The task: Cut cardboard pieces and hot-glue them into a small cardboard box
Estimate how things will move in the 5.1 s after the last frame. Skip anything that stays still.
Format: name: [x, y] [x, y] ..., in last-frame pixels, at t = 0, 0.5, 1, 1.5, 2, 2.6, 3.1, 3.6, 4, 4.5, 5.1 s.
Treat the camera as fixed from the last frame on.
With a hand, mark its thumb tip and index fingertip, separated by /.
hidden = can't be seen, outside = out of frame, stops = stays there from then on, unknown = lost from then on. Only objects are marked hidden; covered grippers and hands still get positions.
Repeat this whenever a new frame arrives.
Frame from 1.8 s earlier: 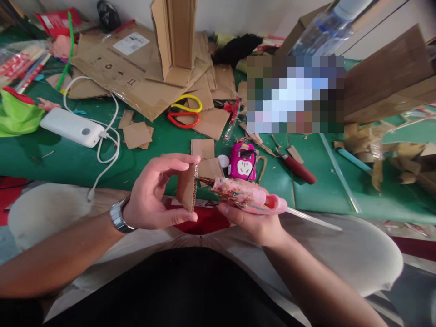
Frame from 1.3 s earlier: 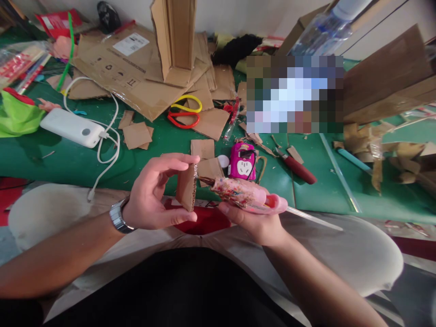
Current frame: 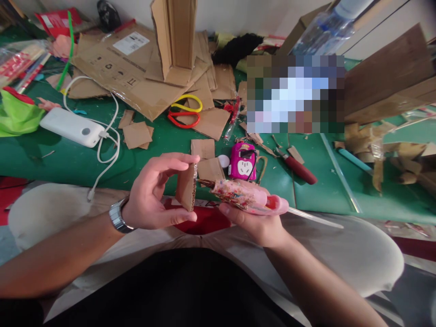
right hand: [215, 203]/[212, 197] [215, 204]/[214, 201] [215, 205]/[214, 200] [215, 205]/[212, 199] [216, 204]/[213, 199] [214, 207]/[211, 200] [214, 207]/[211, 199] [212, 209]/[214, 205] [212, 209]/[214, 207] [214, 208]/[216, 209] [213, 208]/[213, 204]

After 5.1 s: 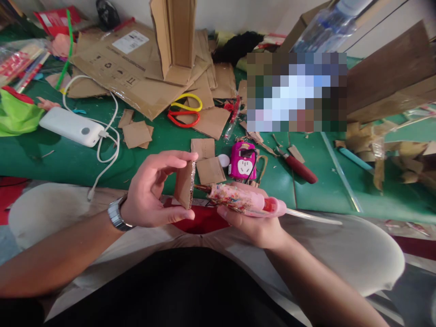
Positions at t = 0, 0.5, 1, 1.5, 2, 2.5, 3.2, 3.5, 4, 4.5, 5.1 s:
pink hot glue gun: [245, 199] [245, 198] [248, 197] [247, 199] [249, 196] [249, 198] [246, 201] [245, 202] [244, 204] [243, 206] [244, 208]
small cardboard square: [185, 184] [184, 182] [185, 183] [186, 185] [188, 188] [187, 186] [185, 182] [184, 181] [182, 178] stops
left hand: [193, 224]/[182, 165] [194, 221]/[181, 163] [194, 222]/[181, 164] [195, 224]/[184, 165] [196, 226]/[185, 167] [194, 225]/[184, 166] [193, 223]/[179, 162] [194, 220]/[179, 162] [192, 222]/[177, 160] [190, 219]/[175, 157] [188, 220]/[174, 155]
right hand: [213, 208]/[213, 204] [215, 210]/[219, 206] [215, 207]/[217, 204] [214, 208]/[213, 202] [216, 204]/[214, 202] [215, 207]/[216, 207] [212, 209]/[216, 210] [212, 209]/[218, 213] [211, 212]/[216, 213] [210, 213]/[215, 216] [213, 216]/[219, 221]

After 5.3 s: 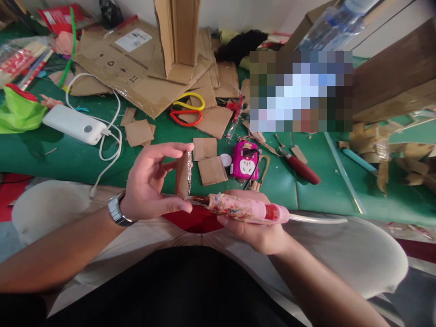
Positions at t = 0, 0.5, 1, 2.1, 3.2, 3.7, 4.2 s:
pink hot glue gun: [246, 208] [250, 205] [249, 205] [256, 195] [258, 193] [263, 190] [248, 175]
small cardboard square: [184, 175] [187, 183] [187, 184] [191, 188] [193, 195] [196, 200] [169, 154]
left hand: [191, 220]/[178, 155] [192, 228]/[184, 162] [193, 229]/[185, 164] [191, 238]/[188, 167] [187, 246]/[189, 170] [194, 245]/[196, 175] [173, 186]/[153, 129]
right hand: [216, 216]/[223, 222] [217, 211]/[220, 216] [216, 216]/[229, 217] [219, 203]/[223, 201] [222, 201]/[224, 198] [226, 195]/[227, 183] [219, 181]/[227, 150]

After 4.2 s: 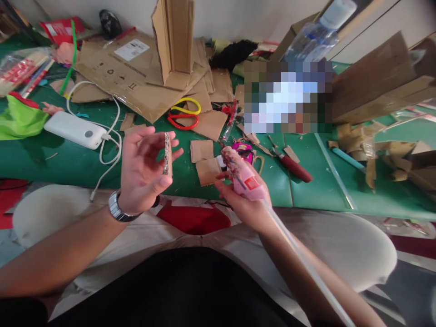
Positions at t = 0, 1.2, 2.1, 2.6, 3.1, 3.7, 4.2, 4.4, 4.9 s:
pink hot glue gun: [243, 174] [210, 176] [269, 162] [252, 168] [249, 167] [249, 168] [249, 169] [248, 169] [245, 171]
small cardboard square: [168, 155] [144, 145] [178, 168] [186, 182] [184, 181] [184, 184] [184, 185] [184, 185] [186, 193]
small cardboard square: [208, 172] [197, 172] [219, 176] [213, 178] [213, 176] [211, 180] [211, 183] [211, 184] [212, 188]
left hand: [172, 185]/[152, 133] [167, 188]/[119, 123] [191, 203]/[174, 144] [201, 219]/[186, 155] [203, 217]/[187, 154] [206, 218]/[195, 160] [208, 222]/[198, 163] [208, 220]/[199, 161] [205, 217]/[206, 179]
right hand: [216, 181]/[223, 151] [208, 178]/[211, 175] [231, 172]/[248, 165] [219, 176]/[236, 169] [218, 176]/[233, 170] [214, 179]/[231, 165] [212, 180]/[229, 165] [212, 182]/[227, 168] [213, 185]/[228, 176]

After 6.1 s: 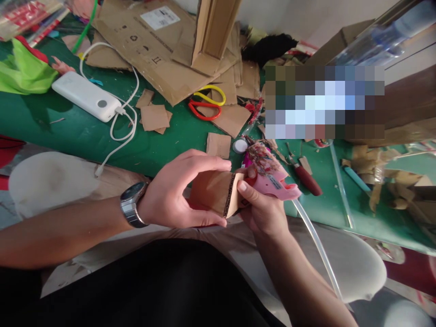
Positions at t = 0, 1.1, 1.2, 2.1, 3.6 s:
left hand: [227, 235]/[235, 167] [226, 242]/[227, 168] [226, 243]/[225, 168] [229, 238]/[221, 185] [227, 234]/[221, 195]

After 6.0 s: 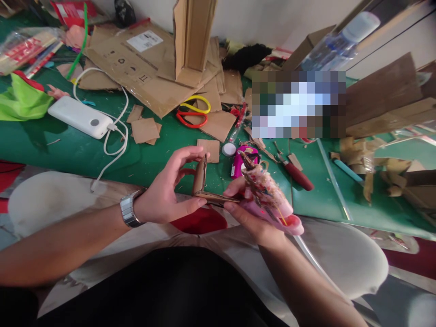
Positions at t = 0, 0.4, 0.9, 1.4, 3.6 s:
small cardboard square: [200, 175] [200, 176] [202, 177] [211, 166] [217, 180]
small cardboard square: [219, 198] [219, 200] [220, 200] [224, 191] [198, 198]
left hand: [204, 205]/[204, 151] [202, 204]/[206, 154] [203, 208]/[206, 154] [201, 190]/[200, 154] [209, 187]/[206, 175]
right hand: [221, 199]/[228, 195] [231, 203]/[233, 191] [221, 202]/[230, 196] [227, 192]/[236, 191] [228, 187]/[235, 183]

